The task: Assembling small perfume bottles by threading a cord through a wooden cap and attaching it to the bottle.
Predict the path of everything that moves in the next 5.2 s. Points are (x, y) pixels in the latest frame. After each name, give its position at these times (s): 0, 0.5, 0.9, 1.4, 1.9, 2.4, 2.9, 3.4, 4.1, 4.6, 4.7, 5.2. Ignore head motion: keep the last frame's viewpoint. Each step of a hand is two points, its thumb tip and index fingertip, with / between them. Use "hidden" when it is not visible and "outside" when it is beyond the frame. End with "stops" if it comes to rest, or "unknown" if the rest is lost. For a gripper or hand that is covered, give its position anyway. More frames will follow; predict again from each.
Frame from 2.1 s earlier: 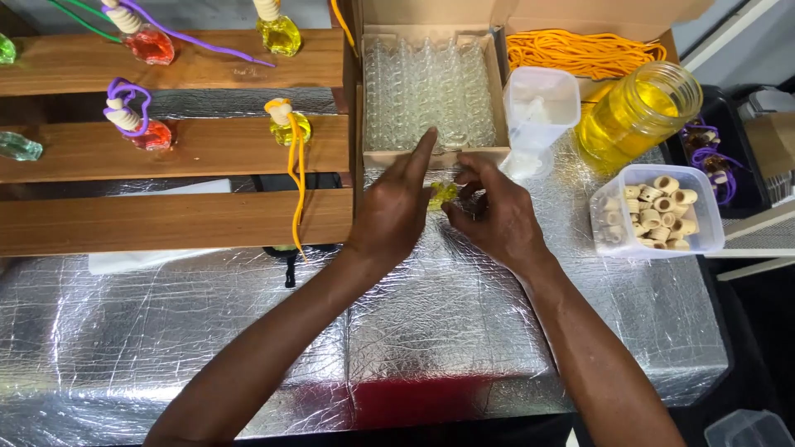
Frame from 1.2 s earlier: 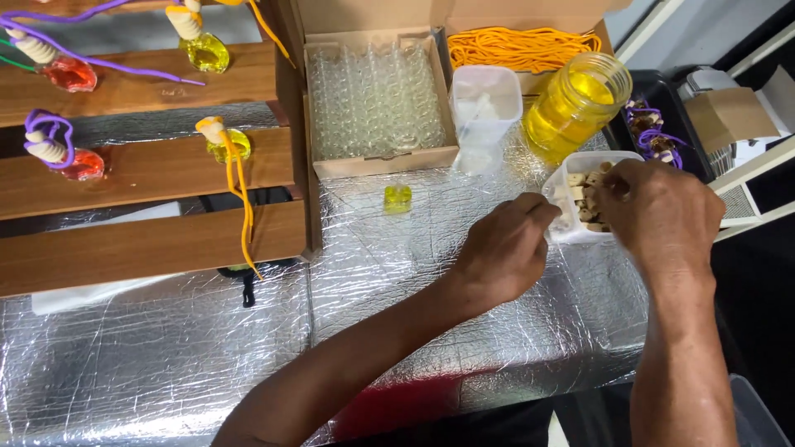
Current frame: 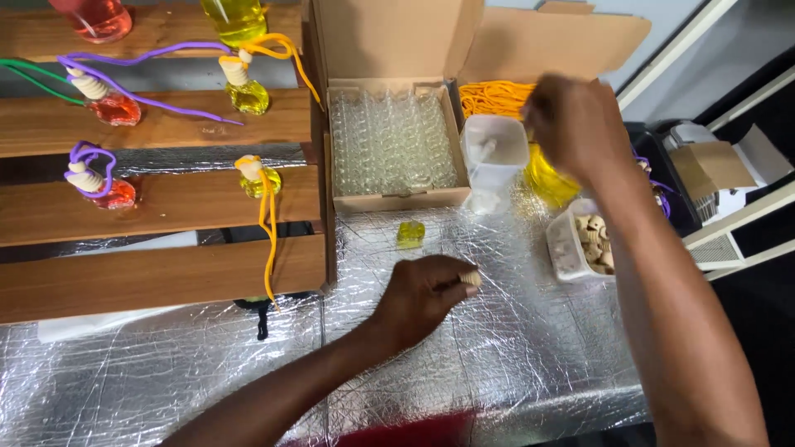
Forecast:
wooden bottle cap: (471, 278) (470, 281) (471, 283) (470, 284) (488, 289) (439, 322) (413, 336) (397, 351) (416, 332) (408, 327) (412, 331) (416, 335)
orange cord: hidden hidden (545, 8) (615, 59) (589, 162) (532, 389) (472, 385) (465, 384) (423, 352) (453, 367) stops
left hand: (475, 289)/(480, 276) (474, 292)/(480, 273) (475, 290)/(481, 284) (476, 290)/(479, 292) (487, 295)/(496, 278) (433, 320)/(460, 311) (410, 333)/(431, 318) (379, 344)/(416, 337) (407, 339)/(414, 321) (406, 342)/(409, 310) (409, 345)/(414, 315) (414, 349)/(414, 318)
right hand: (544, 106)/(532, 120) (506, 99)/(500, 98) (556, 23)/(563, 20) (748, 21)/(748, 23) unknown

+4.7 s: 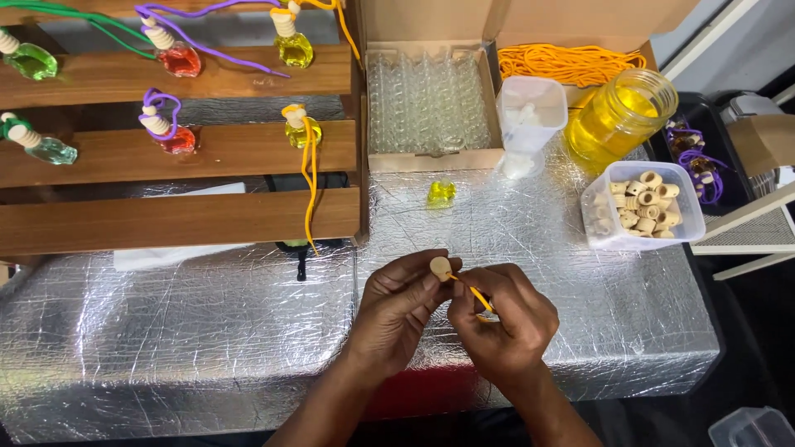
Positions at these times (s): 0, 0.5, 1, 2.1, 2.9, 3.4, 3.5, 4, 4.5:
wooden bottle cap: (441, 268) (445, 273) (451, 278) (448, 285) (452, 282) (450, 279) (450, 279) (452, 288) (451, 281)
left hand: (438, 280)/(443, 254) (442, 285)/(443, 257) (455, 296)/(445, 267) (452, 300)/(446, 274) (453, 296)/(450, 270) (450, 294)/(446, 270) (451, 294)/(445, 273) (456, 303)/(448, 278) (453, 294)/(449, 272)

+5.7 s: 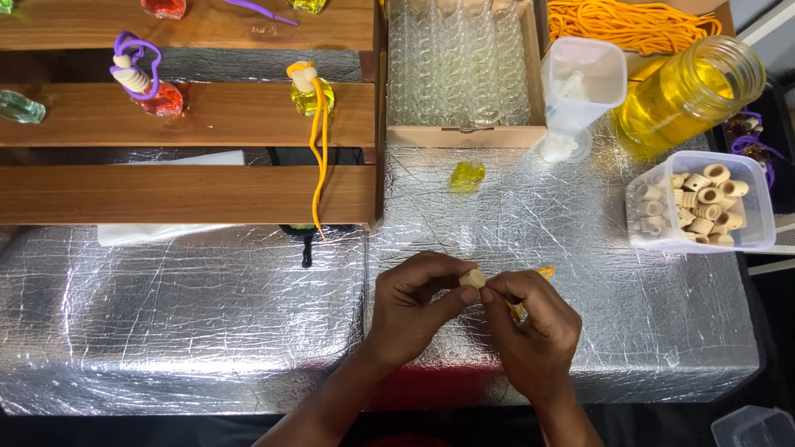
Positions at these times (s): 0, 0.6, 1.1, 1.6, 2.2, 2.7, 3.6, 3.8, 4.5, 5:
wooden bottle cap: (472, 279) (474, 281) (455, 261) (455, 261) (465, 278) (479, 302) (475, 295) (468, 286) (465, 275) (463, 275)
orange cord: (518, 309) (519, 307) (508, 298) (501, 296) (505, 297) (528, 267) (507, 275) (517, 265) stops
left hand: (474, 294)/(470, 270) (479, 297)/(477, 270) (461, 278)/(459, 240) (458, 274)/(458, 242) (469, 292)/(457, 248) (476, 306)/(476, 275) (478, 309)/(474, 285) (471, 303)/(466, 277) (465, 290)/(465, 263) (465, 290)/(463, 263)
right hand: (486, 288)/(487, 291) (491, 290)/(493, 294) (479, 280)/(480, 269) (481, 278)/(484, 283) (483, 283)/(481, 288) (490, 292)/(487, 302) (493, 298)/(491, 298) (484, 292)/(488, 294) (478, 286)/(483, 286) (478, 285)/(478, 285)

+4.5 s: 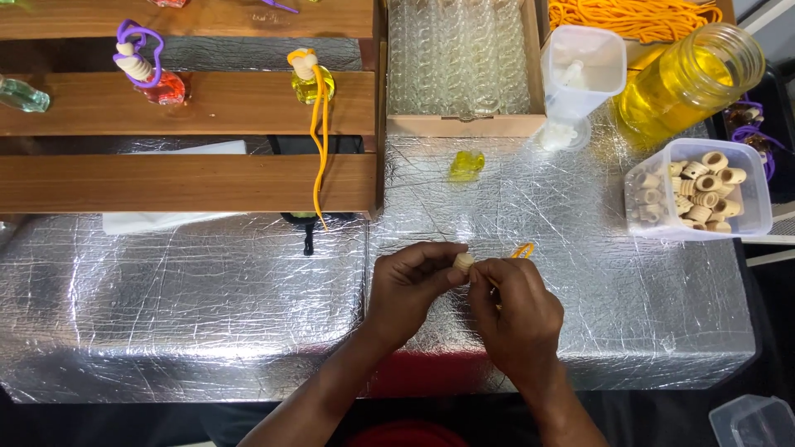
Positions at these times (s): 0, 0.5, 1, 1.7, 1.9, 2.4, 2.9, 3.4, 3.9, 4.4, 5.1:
wooden bottle cap: (463, 262) (461, 262) (462, 261) (470, 242) (478, 218) (471, 215) (471, 212) (471, 211) (475, 212) stops
orange cord: (519, 252) (520, 252) (501, 285) (511, 265) (502, 264) (508, 225) (508, 225) (506, 227) (507, 227) (506, 247) (503, 261)
left hand: (463, 277)/(463, 250) (464, 277)/(461, 251) (469, 279)/(460, 254) (472, 253)/(469, 228) (486, 228)/(485, 205) (471, 222)/(480, 196) (465, 218)/(481, 202) (471, 213)/(483, 199) (477, 221)/(478, 199) stops
right hand: (476, 272)/(481, 272) (476, 271)/(476, 271) (477, 267)/(477, 269) (490, 244)/(485, 247) (498, 216)/(492, 219) (489, 211)/(483, 215) (487, 212)/(485, 217) (487, 208)/(486, 214) (488, 215)/(483, 214) (487, 217)/(482, 217) (484, 217)/(483, 206)

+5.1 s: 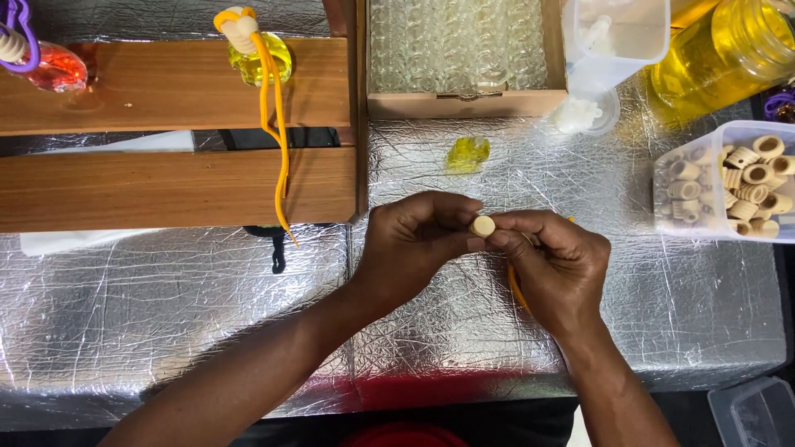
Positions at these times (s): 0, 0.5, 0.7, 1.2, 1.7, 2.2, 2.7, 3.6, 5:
wooden bottle cap: (482, 226) (485, 227) (488, 227) (485, 219) (483, 221) (487, 219) (491, 226) (508, 232) (511, 229)
orange cord: (514, 282) (519, 270) (517, 282) (517, 286) (517, 290) (520, 275) (530, 278) (540, 250) (539, 241)
left hand: (486, 240)/(479, 211) (484, 241)/(480, 220) (480, 235)/(483, 220) (484, 231)/(480, 209) (474, 223)/(476, 210) (473, 221)/(476, 213) (472, 225)/(480, 223) (470, 233)/(473, 231) (366, 193)/(382, 186)
right hand: (491, 227)/(490, 214) (494, 232)/(492, 212) (495, 232)/(493, 211) (493, 229)/(499, 220) (485, 234)/(497, 227) (488, 233)/(501, 224) (493, 239)/(505, 227) (508, 237)/(508, 222) (510, 230)/(509, 214)

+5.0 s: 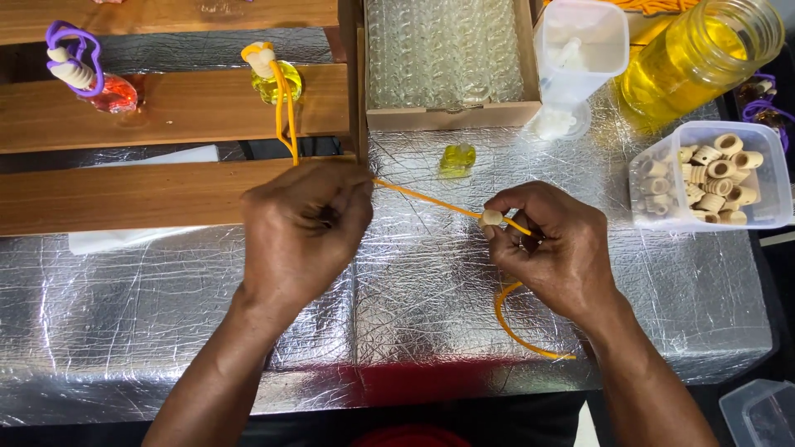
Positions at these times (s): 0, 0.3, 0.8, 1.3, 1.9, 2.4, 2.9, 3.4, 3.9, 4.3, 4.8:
wooden bottle cap: (492, 219) (487, 219) (482, 220) (460, 227) (451, 236) (440, 244) (444, 258) (444, 242) (443, 227) (446, 212) (415, 210)
orange cord: (513, 225) (506, 224) (465, 217) (431, 215) (469, 240) (468, 211) (460, 224) (446, 279) (464, 219) (462, 233) (457, 245)
left hand: (363, 186)/(375, 180) (342, 173)/(353, 170) (323, 142)/(323, 145) (336, 133)/(344, 126) (443, 158)/(453, 151) (467, 174)/(476, 159) (432, 277)/(403, 233) (448, 253)/(446, 230) (443, 242)/(454, 213) (446, 227)/(449, 199) (419, 223)/(418, 196)
right hand: (491, 220)/(489, 206) (497, 232)/(486, 218) (485, 233)/(479, 221) (464, 239)/(458, 231) (452, 246)/(453, 235) (448, 262)/(447, 236) (445, 272)/(441, 255) (472, 239)/(463, 244) (496, 213)/(478, 223) (448, 251)/(434, 214) (472, 262)/(450, 280)

